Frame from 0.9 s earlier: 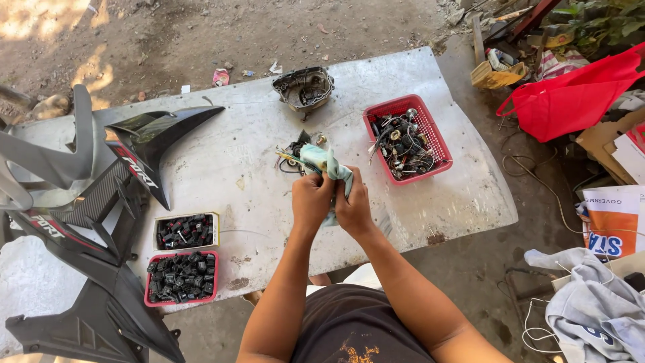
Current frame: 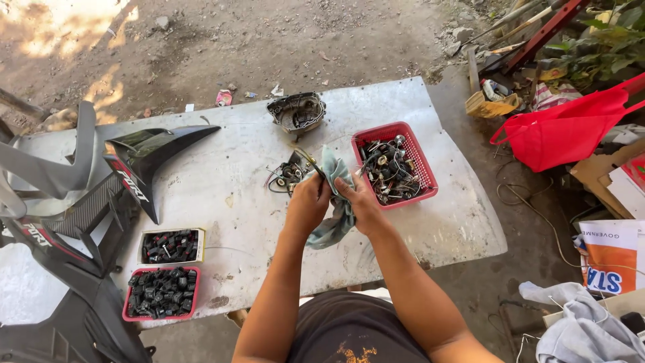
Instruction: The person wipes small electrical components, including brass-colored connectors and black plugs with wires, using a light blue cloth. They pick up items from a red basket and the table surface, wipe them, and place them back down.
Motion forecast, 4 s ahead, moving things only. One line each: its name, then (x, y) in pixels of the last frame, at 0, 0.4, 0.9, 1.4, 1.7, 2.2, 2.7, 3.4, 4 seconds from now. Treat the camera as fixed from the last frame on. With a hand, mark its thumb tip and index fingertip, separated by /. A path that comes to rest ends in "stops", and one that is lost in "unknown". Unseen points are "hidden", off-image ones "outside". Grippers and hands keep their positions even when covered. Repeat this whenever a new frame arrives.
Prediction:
light blue cloth: (335, 197) (341, 183) (343, 191) (342, 189) (342, 193) (363, 194) (368, 201) (331, 213) (318, 208)
black socket with wires and brass connectors: (324, 177) (324, 173) (279, 165) (322, 174) (319, 176) (340, 181) (359, 187) (320, 193) (303, 191)
left hand: (329, 183)/(323, 192) (331, 179)/(334, 179) (276, 162)/(283, 159) (329, 172)/(325, 182) (318, 168)/(318, 178) (345, 177)/(342, 182) (365, 192)/(366, 183) (326, 198)/(328, 197) (315, 196)/(309, 196)
right hand: (336, 178)/(336, 169) (333, 177)/(335, 183) (341, 180)/(338, 184) (325, 203)/(332, 189) (323, 195)/(329, 210) (356, 187)/(353, 187) (368, 193)/(364, 184) (333, 207)/(335, 199) (321, 204)/(322, 195)

